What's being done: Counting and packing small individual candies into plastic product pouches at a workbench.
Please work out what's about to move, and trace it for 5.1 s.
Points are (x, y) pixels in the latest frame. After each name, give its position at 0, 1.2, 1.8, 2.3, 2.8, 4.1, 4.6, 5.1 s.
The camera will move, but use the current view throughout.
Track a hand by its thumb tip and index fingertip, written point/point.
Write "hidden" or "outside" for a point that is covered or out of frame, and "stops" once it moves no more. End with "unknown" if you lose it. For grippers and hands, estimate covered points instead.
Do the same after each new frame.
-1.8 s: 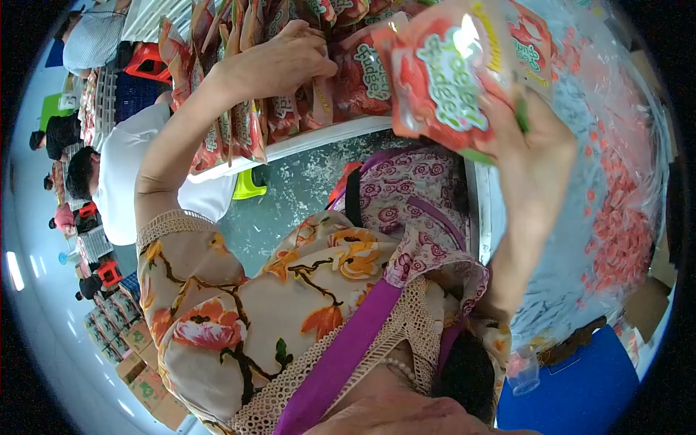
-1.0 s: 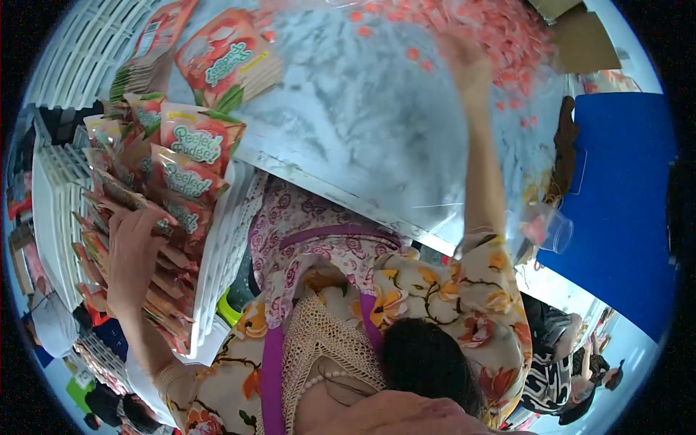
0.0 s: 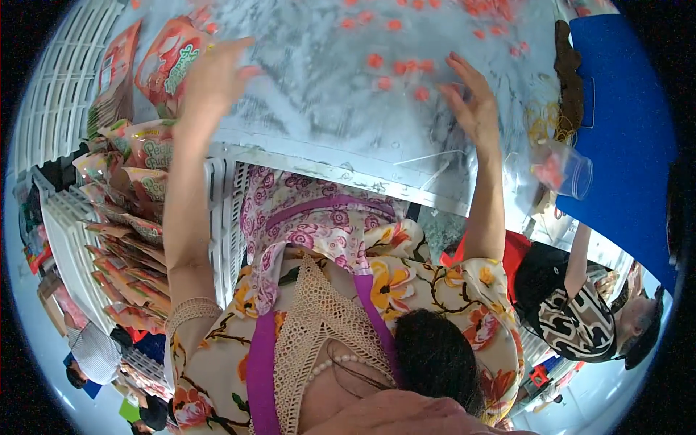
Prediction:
bunch of wrapped red candies: (402, 76) (405, 100) (429, 117) (429, 122) (440, 128) (422, 130) stops
left hand: (250, 69)/(251, 39) (394, 82)/(411, 71) (403, 92)/(420, 79) (383, 131)/(390, 104) (409, 122)/(421, 102) (346, 2)/outside (351, 13)/outside (347, 12)/outside
right hand: (443, 87)/(449, 60) (431, 117)/(438, 92) (463, 139)/(474, 120) (464, 145)/(471, 133) (465, 146)/(470, 137) (406, 32)/(398, 14) (410, 28)/(398, 7) (403, 24)/(387, 7)

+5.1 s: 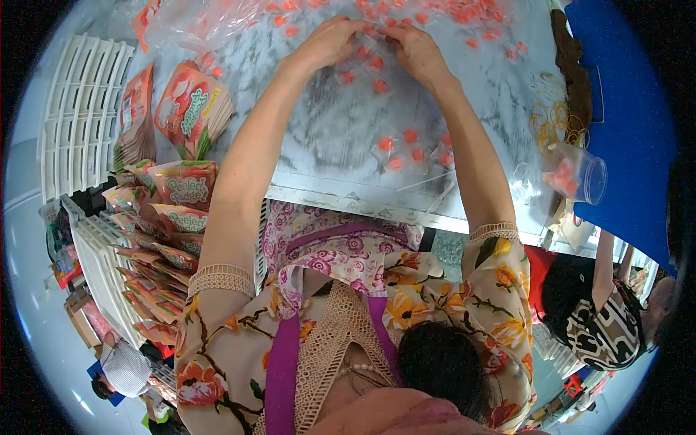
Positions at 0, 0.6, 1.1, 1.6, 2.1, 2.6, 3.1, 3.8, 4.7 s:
red Peeled Fudge pouch: (188, 109) (188, 109) (188, 109) (188, 109) (188, 109) (188, 109) (188, 109) (218, 96) (255, 91)
bunch of wrapped red candies: (368, 61) (369, 71) (403, 104) (408, 119) (408, 119) (408, 119) (384, 117) (366, 121) (366, 121)
left hand: (342, 43)/(372, 25) (336, 66)/(357, 40) (386, 123)/(394, 85) (380, 11)/(380, 12) (348, 61)/(362, 34) (350, 60)/(367, 51) (288, 108)/(284, 82) (236, 118)/(231, 121) (245, 111)/(251, 95)
right hand: (398, 47)/(379, 31) (395, 54)/(369, 39) (440, 99)/(417, 81) (423, 33)/(423, 20) (400, 62)/(392, 41) (405, 67)/(395, 42) (413, 106)/(396, 79) (261, 126)/(239, 115) (295, 128)/(284, 122)

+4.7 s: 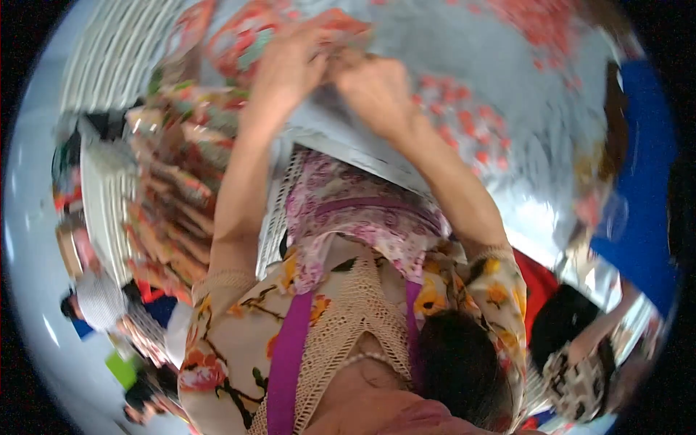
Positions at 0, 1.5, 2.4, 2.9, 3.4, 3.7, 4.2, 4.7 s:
red Peeled Fudge pouch: (332, 35) (395, 59) (402, 61) (412, 60) (425, 42) (428, 46) (459, 71) (474, 87)
bunch of wrapped red candies: (482, 141) (482, 141) (482, 141) (482, 141) (482, 141) (477, 138) (539, 135) (541, 96)
bunch of wrapped red candies: (443, 98) (501, 74) (471, 80) hidden hidden hidden hidden hidden
left hand: (316, 51)/(327, 37) (436, 66)/(449, 56) (446, 65)/(459, 58) (450, 70)/(470, 62) (436, 19)/(457, 17) (454, 19)/(457, 8) (461, 46)/(467, 34) (483, 53)/(492, 55)
right hand: (363, 84)/(353, 75) (527, 63)/(510, 61) (477, 74)/(483, 64) (493, 70)/(502, 45) (493, 142)/(529, 113) (445, 137)/(475, 106) (554, 113)/(544, 103) (562, 80)/(566, 66)

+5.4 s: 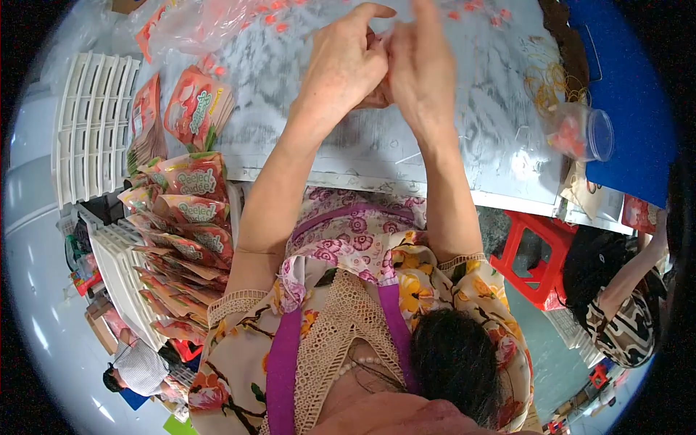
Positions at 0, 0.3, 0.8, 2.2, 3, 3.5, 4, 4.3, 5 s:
red Peeled Fudge pouch: (376, 74) (360, 44) (373, 28) (314, 78) (234, 138) (165, 259) (151, 272) (108, 210) (134, 257)
left hand: (368, 38)/(378, 16) (333, 22)/outside (319, 37)/(311, 21) (285, 66)/(288, 49) (184, 156)/(185, 144) (137, 274)/(134, 265) (128, 288)/(128, 278) (123, 248)/(115, 240) (155, 280)/(150, 267)
right hand: (402, 28)/outside (402, 40)/(427, 14) (409, 51)/(414, 46) (317, 50)/(314, 26) (203, 115)/(199, 96) (147, 250)/(131, 230) (138, 256)/(121, 242) (88, 195)/(88, 183) (122, 245)/(123, 240)

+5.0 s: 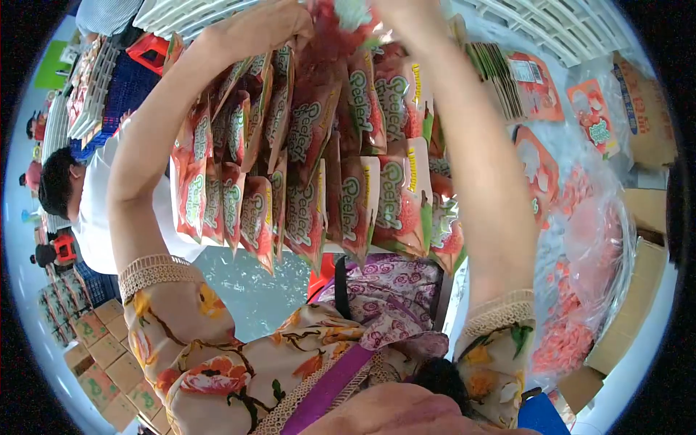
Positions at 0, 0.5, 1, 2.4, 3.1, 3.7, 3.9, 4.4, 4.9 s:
red Peeled Fudge pouch: (343, 24) (332, 82) hidden hidden hidden hidden hidden hidden hidden
bunch of wrapped red candies: hidden hidden hidden (492, 341) (482, 354) (482, 357) (476, 355) (472, 360) (472, 360)
left hand: (275, 43)/(300, 32) (300, 28)/(324, 19) (547, 298)/(556, 307) (498, 331)/(506, 335) (488, 336)/(498, 337) (508, 330)/(514, 337) (504, 331)/(515, 332) (530, 300)/(541, 298) (534, 273)/(539, 269)
right hand: outside (519, 158)/(527, 139) (546, 352)/(553, 353) (485, 341)/(508, 340) (487, 383)/(491, 377) (494, 364)/(503, 357) (489, 361)/(498, 353) (508, 353)/(519, 344) (530, 317)/(540, 306)

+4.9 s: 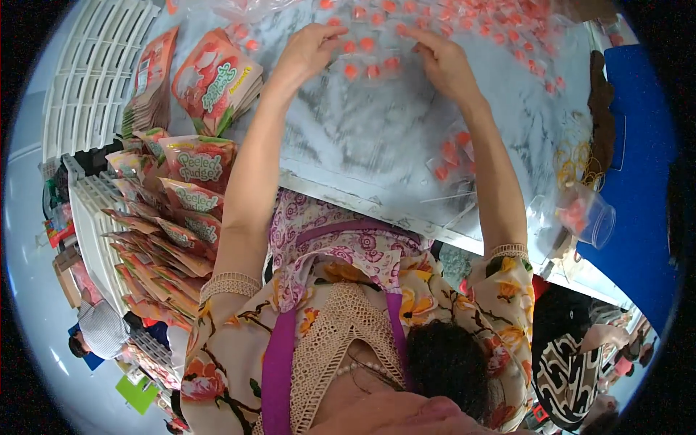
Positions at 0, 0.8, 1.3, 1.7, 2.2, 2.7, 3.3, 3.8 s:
bunch of wrapped red candies: (454, 158) (434, 139) (430, 140) (430, 140) (430, 140) (430, 140) (430, 140) (416, 134)
left hand: (340, 46)/(345, 35) (398, 129)/(411, 88) (347, 39)/(344, 11) (353, 48)/(355, 15) (351, 63)/(358, 26) (362, 45)/(363, 23) (388, 108)/(384, 76) (227, 104)/(222, 101)
right hand: (422, 50)/(401, 33) (451, 110)/(429, 91) (397, 30)/(379, 11) (405, 34)/(383, 14) (402, 44)/(375, 26) (441, 75)/(419, 55) (463, 176)/(492, 141) (413, 153)/(413, 122)

